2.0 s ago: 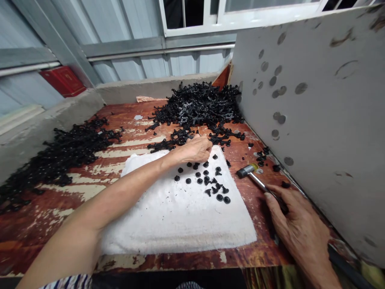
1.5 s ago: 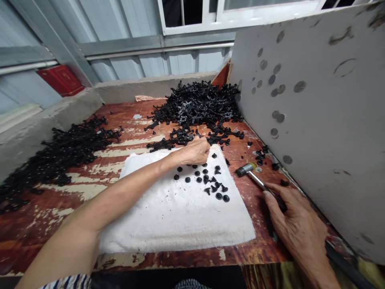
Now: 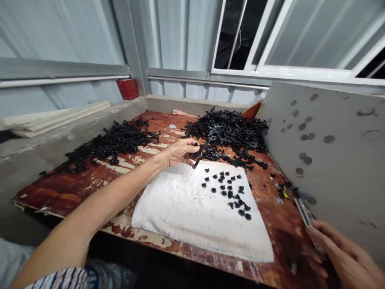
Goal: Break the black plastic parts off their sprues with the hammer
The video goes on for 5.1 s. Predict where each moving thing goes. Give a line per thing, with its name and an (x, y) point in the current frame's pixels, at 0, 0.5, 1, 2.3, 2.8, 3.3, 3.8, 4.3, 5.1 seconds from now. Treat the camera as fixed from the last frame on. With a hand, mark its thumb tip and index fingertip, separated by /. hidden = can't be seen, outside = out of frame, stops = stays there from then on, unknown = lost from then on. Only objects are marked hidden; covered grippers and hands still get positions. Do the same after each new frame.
small mallet with yellow and black tips: (307, 218) (244, 218) (243, 211) (231, 210) (235, 232) (233, 230) (233, 230) (233, 229) (215, 183)
black branched plastic part: (198, 157) (219, 228) (222, 221) (191, 188) (193, 180) stops
left hand: (202, 151)/(199, 150) (221, 217)/(225, 208) (226, 267)/(238, 265) (201, 187)/(197, 186) (203, 179)/(198, 177) stops
right hand: (293, 220)/(299, 234) (233, 223)/(238, 226) (232, 218)/(236, 219) (223, 214)/(222, 216) (238, 247)/(230, 233) (246, 251)/(229, 218) (247, 249)/(228, 217) (245, 249)/(228, 216) (232, 201)/(218, 179)

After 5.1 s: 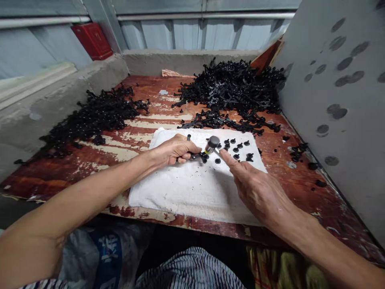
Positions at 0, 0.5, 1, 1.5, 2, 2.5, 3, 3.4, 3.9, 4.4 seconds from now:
small mallet with yellow and black tips: (220, 154) (238, 143) (220, 154) (229, 159) (252, 180) (251, 180) (251, 179) (249, 181) (236, 142) (223, 146)
black branched plastic part: (194, 153) (194, 154) (193, 156) (193, 162) (198, 152) stops
left hand: (202, 152)/(197, 148) (201, 152)/(195, 149) (196, 150)/(193, 154) (206, 155)/(200, 159) (204, 144)/(199, 150) (204, 144)/(201, 150) (204, 145)/(201, 151) (204, 147)/(200, 152) stops
right hand: (242, 172)/(224, 149) (244, 168)/(228, 142) (238, 172)/(221, 151) (241, 175)/(227, 153) (257, 191)/(248, 170) (257, 192)/(247, 172) (256, 193)/(247, 173) (254, 193)/(244, 172) (246, 160)/(235, 135) (244, 160)/(228, 139)

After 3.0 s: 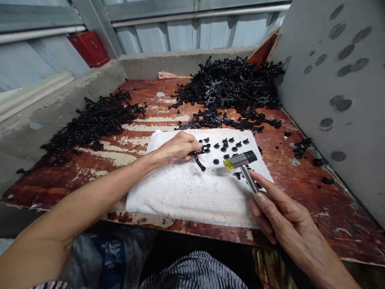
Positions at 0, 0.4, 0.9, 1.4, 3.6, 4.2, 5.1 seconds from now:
small mallet with yellow and black tips: (250, 180) (248, 181) (232, 142) (220, 146) (260, 178) (265, 175) (248, 163)
black branched plastic part: (196, 155) (196, 156) (196, 156) (195, 156) (207, 162) (211, 159) (213, 159)
left hand: (201, 146)/(197, 152) (200, 147)/(197, 153) (201, 147)/(194, 153) (200, 148)/(194, 153) (202, 162)/(200, 165) (212, 161)/(206, 164) (213, 162)/(205, 167)
right hand: (256, 194)/(246, 173) (253, 195)/(242, 172) (243, 160)/(230, 134) (241, 160)/(225, 139) (264, 195)/(258, 166) (267, 191)/(263, 164) unknown

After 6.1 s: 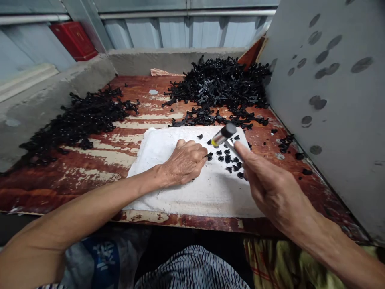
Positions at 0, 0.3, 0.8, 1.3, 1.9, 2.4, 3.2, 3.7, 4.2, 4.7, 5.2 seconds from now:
small mallet with yellow and black tips: (232, 147) (230, 147) (228, 150) (251, 165) (259, 165) (258, 164) (259, 164) (258, 164) (245, 145) (233, 128) (230, 130)
black branched plastic part: (206, 157) (205, 157) (199, 168) (210, 165) (205, 136) (206, 137) stops
left hand: (206, 158)/(200, 163) (207, 158)/(200, 163) (191, 166)/(207, 160) (203, 166)/(203, 169) (204, 137)/(197, 147) (205, 138)/(198, 147) (204, 138)/(199, 147) (204, 139)/(200, 146) stops
right hand: (248, 171)/(232, 143) (248, 170)/(230, 144) (247, 173)/(230, 145) (256, 182)/(251, 157) (262, 180)/(257, 158) stops

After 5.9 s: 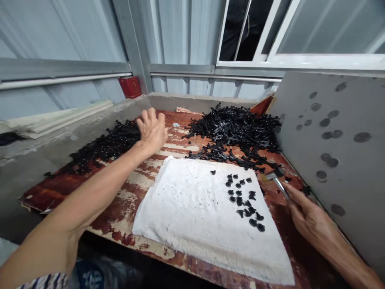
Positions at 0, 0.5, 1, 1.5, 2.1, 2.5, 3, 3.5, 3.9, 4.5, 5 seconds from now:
small mallet with yellow and black tips: (281, 188) (283, 192) (283, 191) (283, 191) (284, 191) (284, 191) (284, 191) (284, 191) (284, 191) (283, 193) (231, 178)
black branched plastic part: hidden hidden (205, 171) (207, 170) (208, 177) (207, 179) (205, 179) stops
left hand: (171, 128)/(168, 119) (201, 153)/(204, 150) (214, 166)/(209, 166) (217, 166)/(215, 166) (214, 174)/(214, 175) (218, 176)/(218, 175) (217, 173)/(216, 177) (216, 175)/(216, 177) stops
right hand: (288, 197)/(275, 184) (287, 198)/(275, 188) (286, 201)/(278, 188) (286, 200)/(280, 188) (287, 201)/(280, 187) (286, 202)/(279, 187) (288, 203)/(283, 188) (286, 202)/(281, 188) (287, 203)/(281, 188) (288, 203)/(280, 185) (249, 194)/(236, 174)

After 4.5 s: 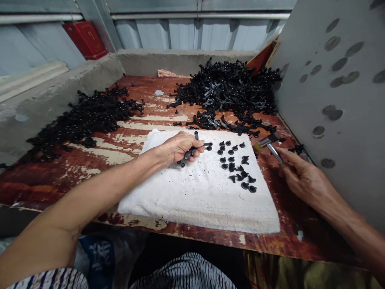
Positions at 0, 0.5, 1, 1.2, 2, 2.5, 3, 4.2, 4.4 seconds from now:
small mallet with yellow and black tips: (276, 153) (222, 144) (226, 140) (243, 139) (267, 175) (266, 175) (265, 175) (245, 168) (242, 167)
black branched plastic part: (192, 150) (191, 150) (192, 152) (191, 149) (219, 174) (221, 173) (221, 173) (218, 173) (218, 172)
left hand: (204, 144)/(203, 146) (203, 145)/(203, 145) (204, 144)/(203, 148) (199, 143)/(200, 147) (224, 172)/(212, 179) (225, 172)/(215, 178) (225, 171)/(215, 177) (223, 174)/(212, 174) (223, 174)/(211, 174)
right hand: (280, 162)/(272, 146) (241, 159)/(227, 139) (241, 159)/(227, 137) (251, 159)/(240, 133) (273, 190)/(266, 167) stops

